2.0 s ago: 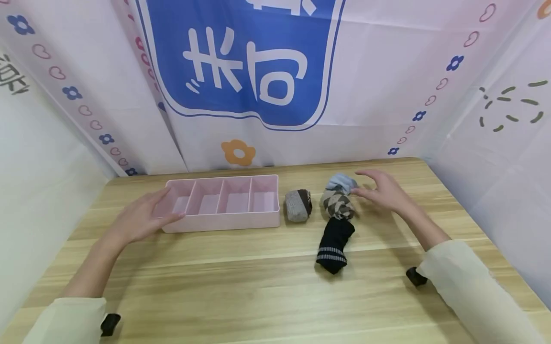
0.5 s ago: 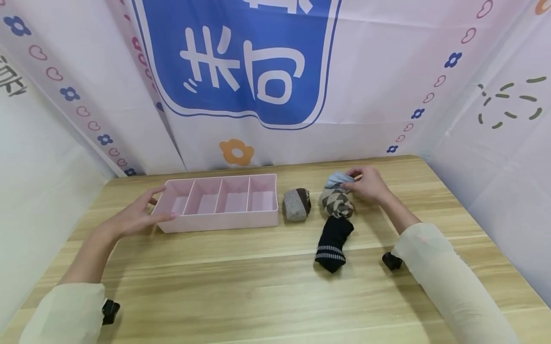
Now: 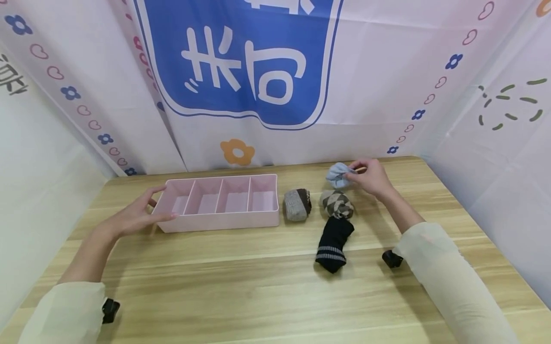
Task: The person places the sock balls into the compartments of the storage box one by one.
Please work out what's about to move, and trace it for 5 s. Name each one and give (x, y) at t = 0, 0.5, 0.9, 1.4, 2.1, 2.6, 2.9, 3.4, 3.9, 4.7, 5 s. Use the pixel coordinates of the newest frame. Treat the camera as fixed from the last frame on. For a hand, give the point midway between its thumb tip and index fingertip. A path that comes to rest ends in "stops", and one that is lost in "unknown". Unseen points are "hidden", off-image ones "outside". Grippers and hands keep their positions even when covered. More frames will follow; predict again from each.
light blue sock ball: (339, 176) (331, 173) (322, 173) (311, 176) (295, 180) (282, 182) (268, 184) (254, 185) (238, 189) (212, 194) (207, 194)
right hand: (338, 174) (330, 172) (320, 171) (308, 172) (292, 174) (279, 176) (266, 178) (252, 178) (234, 182) (210, 187) (204, 187)

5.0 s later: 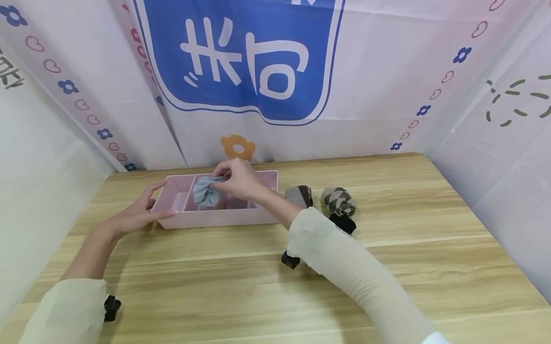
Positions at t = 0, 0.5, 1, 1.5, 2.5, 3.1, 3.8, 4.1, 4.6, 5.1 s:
light blue sock ball: (207, 191) (193, 192) (183, 191) (176, 192) (174, 199) stops
right hand: (204, 183) (190, 184) (180, 183) (173, 183) (166, 201) (168, 199) (176, 194) (207, 181) (247, 181) (285, 181)

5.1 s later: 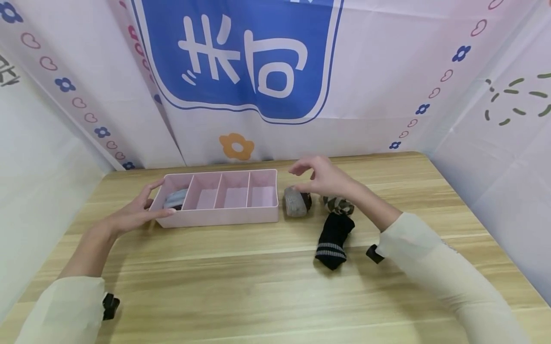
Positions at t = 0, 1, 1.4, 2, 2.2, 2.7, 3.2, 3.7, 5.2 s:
brown argyle sock ball: (337, 203) (337, 203) (335, 200) (336, 199) (336, 198) (333, 191) (323, 184) (310, 179) (256, 175)
right hand: (284, 180) (325, 195) (326, 200) (326, 199) (326, 197) (322, 188) (313, 181) (299, 176) (245, 174)

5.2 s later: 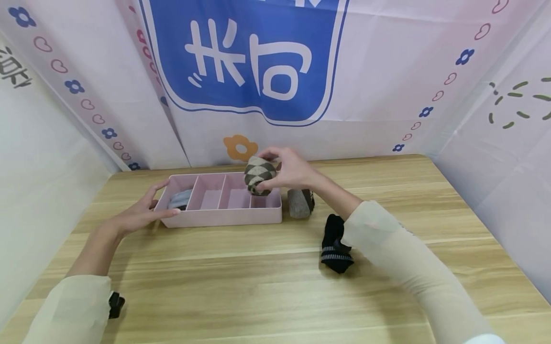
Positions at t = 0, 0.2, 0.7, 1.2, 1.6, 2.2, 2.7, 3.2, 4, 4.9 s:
brown argyle sock ball: (260, 176) (254, 177) (237, 180) (223, 182) (217, 183) (209, 185) (203, 192) (205, 198) stops
right hand: (249, 175) (243, 175) (226, 178) (214, 180) (207, 181) (198, 180) (193, 188) (195, 200) (197, 191) (251, 172)

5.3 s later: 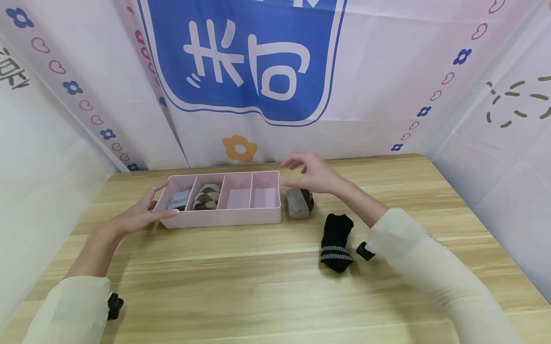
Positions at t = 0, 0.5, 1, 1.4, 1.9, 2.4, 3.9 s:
black sock ball with gray stripes: (337, 243) (337, 243) (337, 243) (337, 243) (335, 242) (336, 242) (334, 227)
right hand: (275, 175) (295, 181) (313, 202) (325, 225) (325, 235) (327, 234) (327, 224)

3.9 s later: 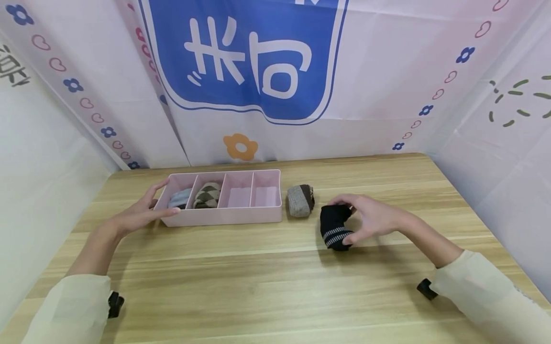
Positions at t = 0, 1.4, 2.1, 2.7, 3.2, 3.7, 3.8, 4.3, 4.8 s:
black sock ball with gray stripes: (335, 226) (292, 190) (272, 182) (257, 181) (244, 180) (235, 184) (235, 185) (238, 191) (237, 193)
right hand: (328, 223) (285, 185) (266, 178) (251, 177) (238, 177) (229, 179) (229, 181) (228, 189) (228, 192)

